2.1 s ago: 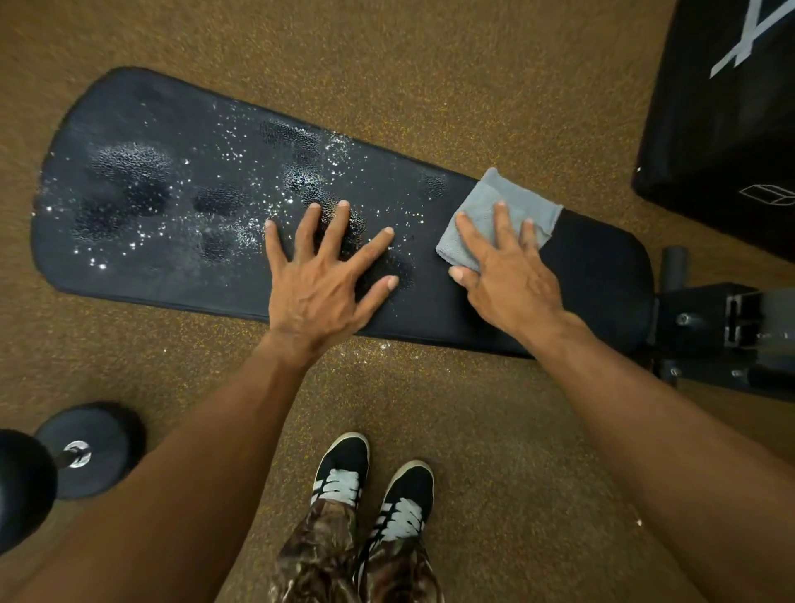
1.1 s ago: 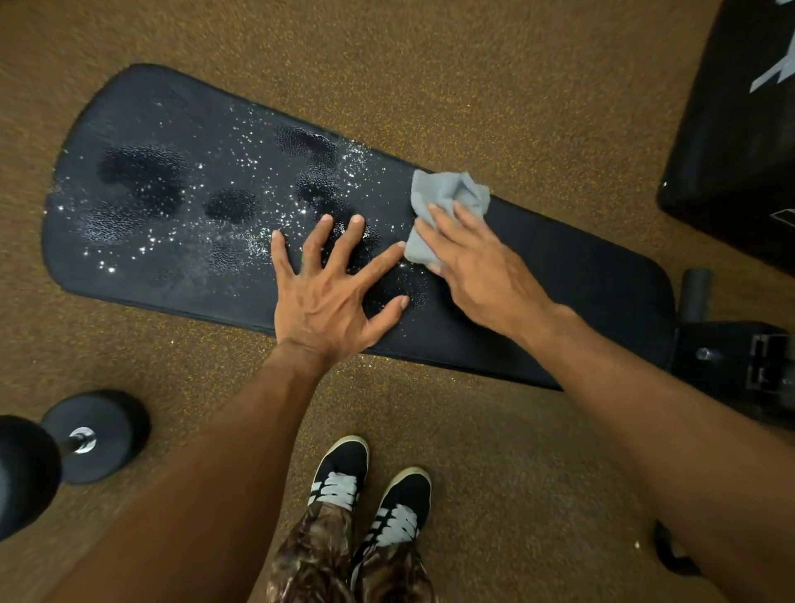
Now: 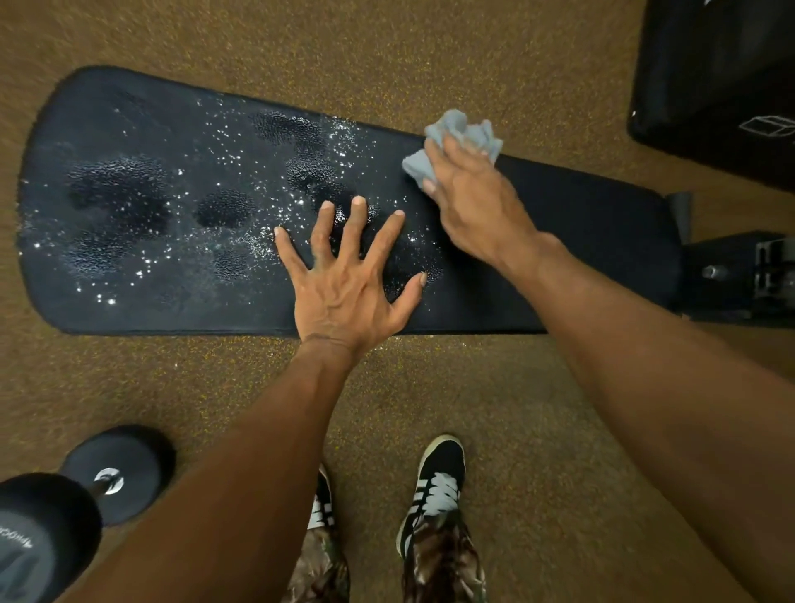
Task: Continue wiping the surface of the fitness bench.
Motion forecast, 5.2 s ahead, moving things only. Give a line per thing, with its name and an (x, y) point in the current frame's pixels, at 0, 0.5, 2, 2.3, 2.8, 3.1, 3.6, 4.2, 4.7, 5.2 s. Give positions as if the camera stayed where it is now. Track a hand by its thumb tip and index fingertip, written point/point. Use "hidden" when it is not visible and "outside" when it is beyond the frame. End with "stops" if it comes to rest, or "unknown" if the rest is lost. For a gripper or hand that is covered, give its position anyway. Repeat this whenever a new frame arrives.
light blue-gray towel: (453, 149) (453, 210) (462, 288) (462, 292) (501, 241) (437, 259) (452, 260) (428, 270) (401, 308) (436, 318)
left hand: (419, 273)/(390, 212) (415, 275)/(387, 215) (390, 281)/(390, 214) (387, 279)/(391, 215) (387, 279)/(390, 215) (380, 275)/(375, 206) (346, 253)/(355, 218) (347, 262)/(355, 223) stops
right hand: (430, 183)/(433, 144) (441, 251)/(434, 207) (434, 332)/(442, 282) (465, 282)/(493, 229) (523, 205)/(545, 203) (400, 322)/(434, 275) (404, 276)/(450, 220) (397, 294)/(410, 246) (390, 350)/(383, 292) (428, 353)/(431, 296)

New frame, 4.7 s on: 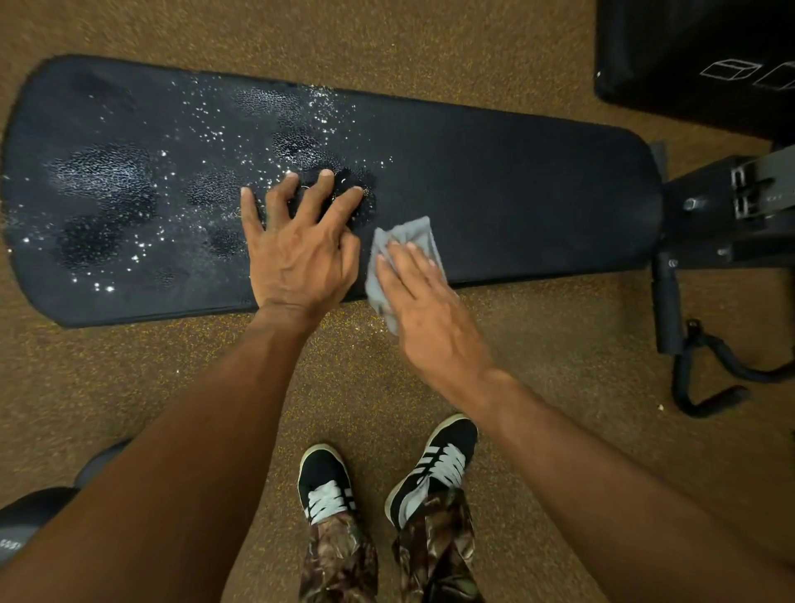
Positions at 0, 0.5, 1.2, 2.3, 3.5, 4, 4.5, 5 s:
light blue-gray towel: (402, 265) (438, 270) (396, 244) (393, 275) (428, 207) (380, 170) (345, 146) (347, 152)
left hand: (344, 228)/(346, 187) (345, 228)/(348, 190) (340, 228)/(346, 189) (291, 219)/(306, 192) (301, 220)/(312, 192) (308, 222)/(310, 202) (307, 222)/(296, 193) (308, 221)/(295, 200)
right hand: (397, 309)/(383, 250) (435, 306)/(431, 248) (382, 271)/(380, 226) (404, 306)/(384, 250) (417, 196)/(419, 170) (357, 187)/(360, 149) (345, 177)/(328, 138) (348, 188)/(337, 151)

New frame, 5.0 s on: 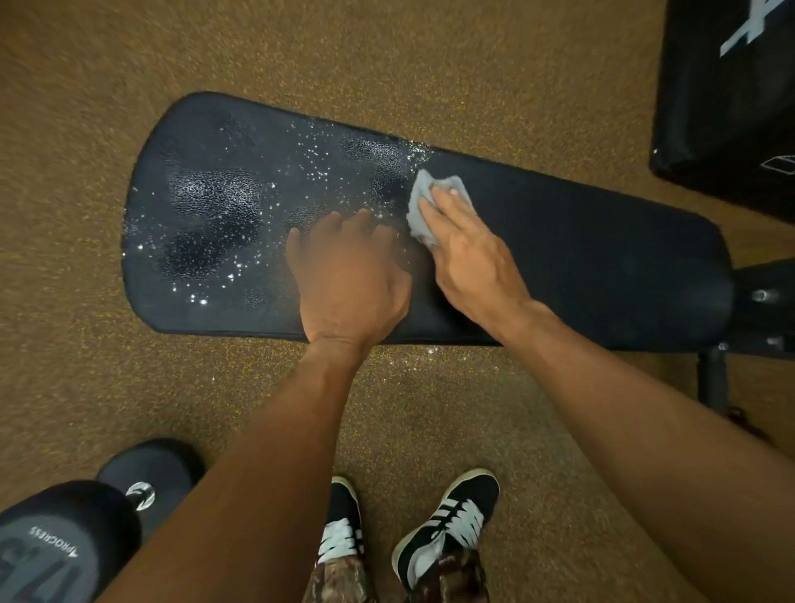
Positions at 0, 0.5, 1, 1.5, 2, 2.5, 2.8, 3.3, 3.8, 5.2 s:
light blue-gray towel: (436, 204) (440, 172) (435, 146) (442, 164) (436, 165) (432, 163) (402, 129) (419, 139) (372, 127) (389, 124)
left hand: (391, 263)/(380, 241) (393, 265)/(379, 240) (490, 198)/(479, 176) (472, 188)/(455, 143) (444, 191)/(443, 149) (416, 197)/(426, 170) (413, 140)/(407, 114) (430, 151)/(430, 125) (375, 148)/(381, 123) (411, 122)/(394, 136)
right hand: (432, 237)/(425, 201) (408, 206)/(426, 157) (507, 180)/(512, 137) (473, 244)/(490, 164) (466, 253)/(489, 167) stops

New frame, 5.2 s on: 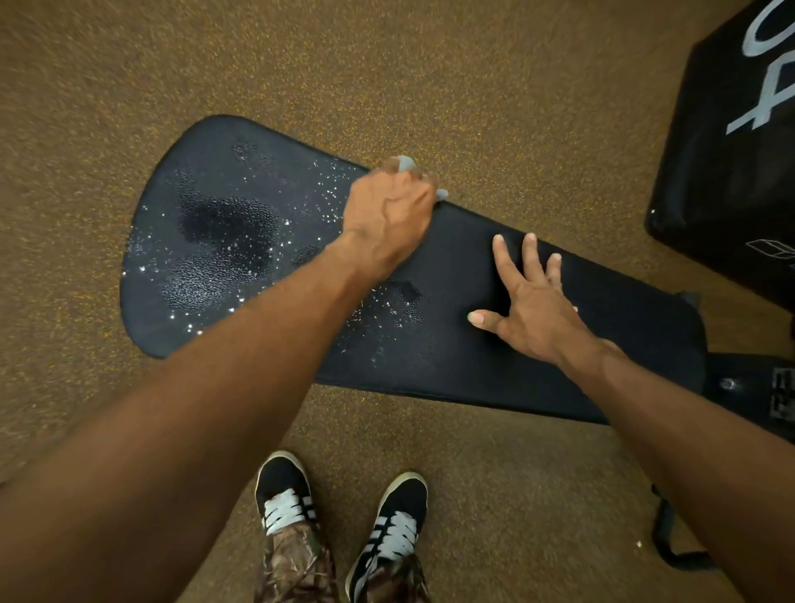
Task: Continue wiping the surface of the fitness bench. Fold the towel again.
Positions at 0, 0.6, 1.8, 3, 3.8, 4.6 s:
light blue-gray towel: (411, 177) (415, 229) (400, 186) (377, 237) (419, 248) (377, 265)
left hand: (433, 180)/(414, 187) (401, 256)/(420, 227) (404, 202)/(406, 173) (387, 216)/(362, 173) (407, 232)/(348, 225) (367, 224)/(394, 243)
right hand: (470, 314)/(498, 236) (469, 312)/(497, 235) (468, 314)/(496, 236) (377, 209)/(399, 224) (428, 200)/(435, 201) (367, 288)/(380, 254)

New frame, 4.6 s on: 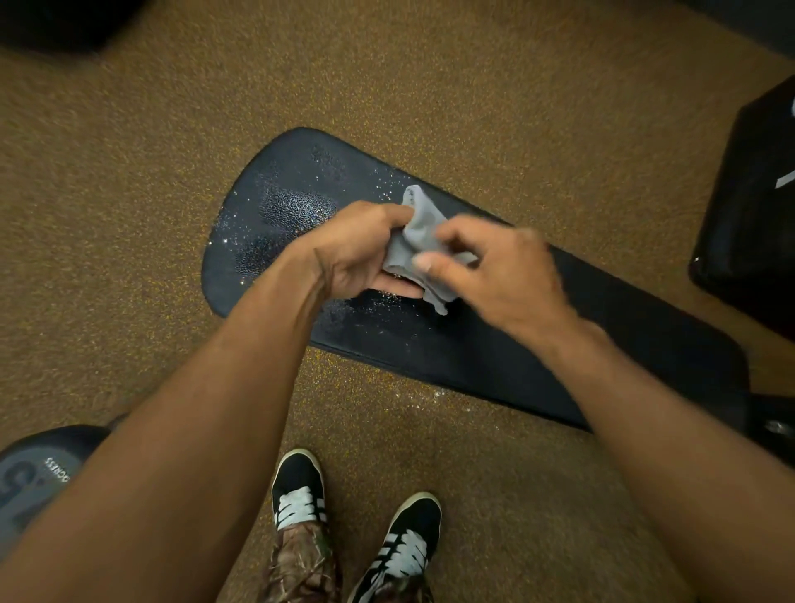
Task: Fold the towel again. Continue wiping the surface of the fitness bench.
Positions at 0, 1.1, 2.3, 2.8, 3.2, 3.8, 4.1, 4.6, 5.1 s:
light blue-gray towel: (425, 249) (458, 293) (437, 307) (404, 307) (400, 316) (380, 325) (381, 304) (372, 282) (371, 287)
left hand: (419, 216)/(440, 236) (370, 278)/(361, 248) (360, 280)/(356, 238) (349, 278)/(358, 242) (348, 277)/(358, 241) (344, 274)/(359, 242) (339, 273)/(358, 240) (315, 265)/(327, 215) (318, 266)/(330, 228)
right hand: (417, 258)/(429, 238) (422, 336)/(414, 271) (418, 323)/(424, 284) (386, 329)/(390, 283) (385, 344)/(387, 298) (364, 360)/(370, 315) (357, 321)/(373, 284) (351, 315)/(360, 277) (370, 317)/(361, 279)

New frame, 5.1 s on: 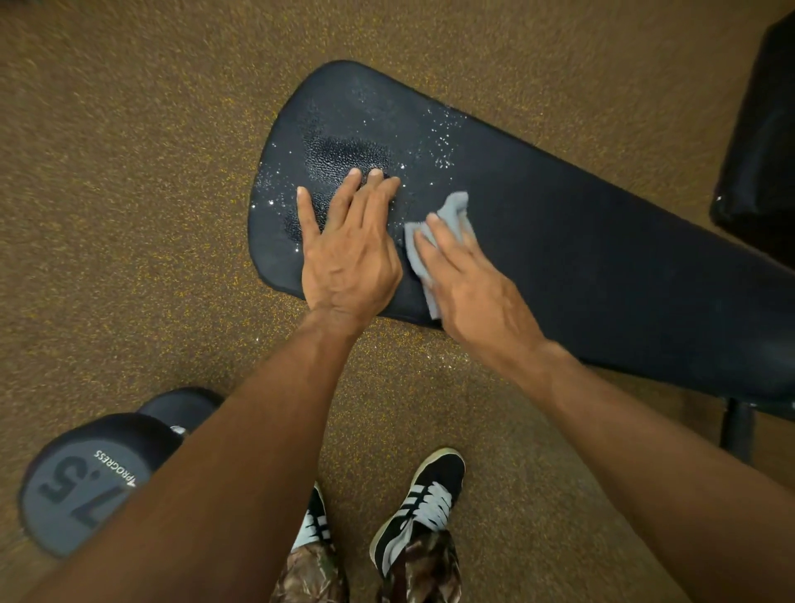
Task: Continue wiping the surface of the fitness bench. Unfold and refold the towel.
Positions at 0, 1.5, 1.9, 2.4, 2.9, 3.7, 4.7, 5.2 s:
light blue-gray towel: (437, 244) (468, 121) (472, 112) (420, 89) (399, 99) (419, 121) (456, 163) (469, 151)
left hand: (378, 224)/(386, 179) (389, 221)/(391, 186) (389, 220)/(391, 186) (389, 223)/(392, 187) (391, 226)/(393, 187) (387, 225)/(387, 206) (391, 228)/(389, 209) (460, 115)/(459, 116)
right hand: (439, 277)/(424, 236) (465, 142)/(461, 102) (471, 128)/(464, 102) (421, 112)/(411, 88) (402, 134)/(388, 100) (421, 156)/(405, 120) (442, 124)/(425, 140) (474, 123)/(458, 80)

